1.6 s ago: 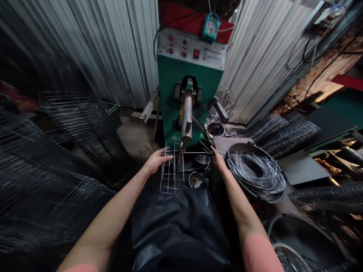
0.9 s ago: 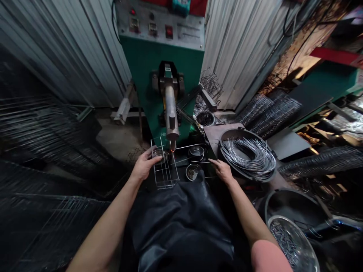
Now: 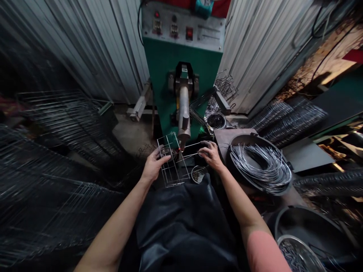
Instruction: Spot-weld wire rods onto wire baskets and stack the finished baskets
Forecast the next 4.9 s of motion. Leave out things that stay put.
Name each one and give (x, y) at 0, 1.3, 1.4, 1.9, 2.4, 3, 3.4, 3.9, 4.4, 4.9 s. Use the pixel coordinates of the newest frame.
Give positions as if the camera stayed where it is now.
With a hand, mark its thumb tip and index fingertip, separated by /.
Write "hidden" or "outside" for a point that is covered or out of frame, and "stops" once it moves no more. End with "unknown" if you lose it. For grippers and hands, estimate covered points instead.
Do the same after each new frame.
wire basket with arched handle: (178, 159) (177, 157) (178, 157) (178, 160) (162, 181) (180, 212) (180, 198) (172, 178) (175, 174) (176, 163)
left hand: (171, 156)/(165, 145) (172, 150)/(167, 141) (171, 150)/(167, 142) (172, 150)/(168, 141) (149, 174)/(149, 161) (156, 196)/(162, 196) (157, 199)/(167, 198) (158, 185)/(154, 172) (169, 170)/(163, 163) (169, 160)/(162, 147)
right hand: (199, 152)/(198, 152) (197, 147)/(196, 149) (197, 147)/(197, 149) (197, 147)/(197, 149) (185, 166)/(183, 162) (236, 229)/(234, 193) (212, 228)/(203, 224) (195, 191)/(192, 195) (200, 168)/(201, 164) (192, 152)/(188, 153)

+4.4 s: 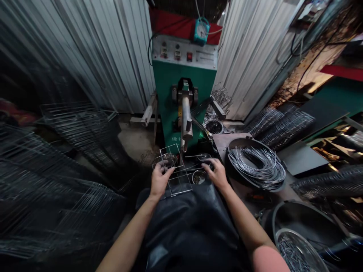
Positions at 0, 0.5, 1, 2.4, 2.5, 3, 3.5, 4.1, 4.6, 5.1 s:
wire basket with arched handle: (179, 170) (179, 162) (181, 162) (183, 165) (183, 164) (182, 161) (180, 157) (182, 158) (181, 159) (170, 167)
left hand: (174, 167)/(168, 162) (174, 158)/(167, 148) (175, 157)/(168, 149) (176, 155)/(170, 149) (176, 155)/(170, 149) (176, 155)/(169, 148) (175, 152)/(168, 146) (175, 150)/(168, 145) (175, 149)/(168, 144) (154, 163)/(151, 158)
right hand: (201, 164)/(201, 162) (193, 152)/(190, 153) (192, 151)/(188, 152) (198, 158)/(201, 160) (198, 157)/(201, 159) (192, 155)/(195, 157) (190, 151)/(194, 153) (190, 148)/(194, 151) (190, 148)/(194, 150) (195, 154)/(195, 142)

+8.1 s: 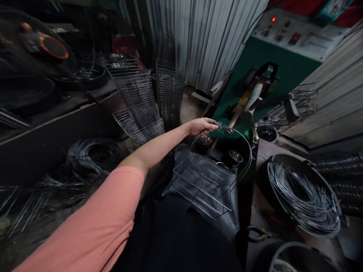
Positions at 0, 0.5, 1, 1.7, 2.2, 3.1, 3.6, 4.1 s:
left hand: (219, 128)/(220, 128) (220, 130)/(221, 129) (221, 133)/(219, 132) (219, 136)/(221, 134) (222, 133)/(223, 134) (223, 131)/(224, 133) stops

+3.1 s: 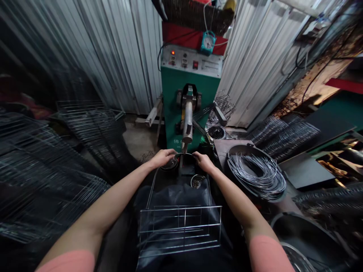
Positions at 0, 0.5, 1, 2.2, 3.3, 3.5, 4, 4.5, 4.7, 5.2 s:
left hand: (176, 155)/(178, 156) (176, 155)/(178, 156) (176, 155)/(178, 155) (176, 155)/(177, 156) (175, 155)/(176, 156) (174, 154)/(176, 156) (168, 155)/(170, 153) (142, 227)/(151, 233) (150, 228)/(153, 227) (149, 230)/(149, 227)
right hand: (194, 157)/(190, 156) (194, 157)/(191, 156) (194, 157)/(191, 155) (194, 156)/(192, 157) (193, 156)/(194, 159) (193, 156)/(194, 159) (197, 159)/(198, 162) (205, 241)/(199, 223) (198, 235)/(193, 227) (198, 231)/(192, 230)

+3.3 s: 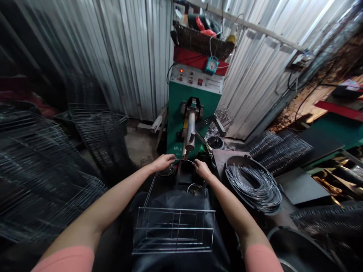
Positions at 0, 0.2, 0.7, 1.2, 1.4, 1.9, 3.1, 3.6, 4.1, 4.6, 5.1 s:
wire basket with arched handle: (177, 217) (176, 219) (175, 221) (173, 219) (175, 220) (173, 218) (170, 211) (173, 205) (173, 203) (172, 199) (172, 200)
short wire rod: hidden hidden hidden hidden hidden hidden hidden hidden (194, 196) (193, 186) (191, 177)
left hand: (175, 161)/(176, 163) (175, 161)/(176, 163) (170, 161)/(171, 159) (139, 233)/(146, 240) (146, 235)/(149, 234) (145, 237)/(145, 233) (165, 231)/(160, 216) (167, 220)/(165, 220) (168, 230)/(166, 230) (167, 219)/(165, 222) (168, 213)/(165, 218)
right hand: (192, 164)/(193, 167) (192, 164)/(193, 167) (197, 167)/(197, 170) (201, 251)/(196, 232) (194, 244)/(189, 237) (194, 241)/(188, 240) outside (242, 231)/(238, 231) (196, 198)/(195, 201) (195, 187)/(195, 192) (192, 176)/(192, 184)

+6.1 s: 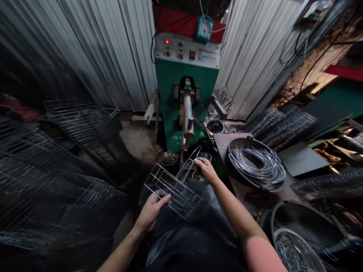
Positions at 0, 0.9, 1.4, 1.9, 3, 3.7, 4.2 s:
wire basket with arched handle: (175, 187) (173, 173) (174, 173) (171, 173) (193, 189) (177, 204) hidden
short wire rod: (192, 160) (188, 150) hidden hidden hidden hidden hidden
left hand: (172, 194)/(168, 200) (171, 178)/(169, 184) (172, 177)/(169, 182) (170, 177)/(167, 181) (177, 210)/(178, 196) (179, 244)/(179, 245) unknown
right hand: (194, 159)/(194, 165) (190, 150)/(192, 155) (193, 160)/(192, 164) (191, 176)/(189, 182) (219, 181)/(214, 189) (207, 179)/(210, 180) (289, 259)/(292, 254)

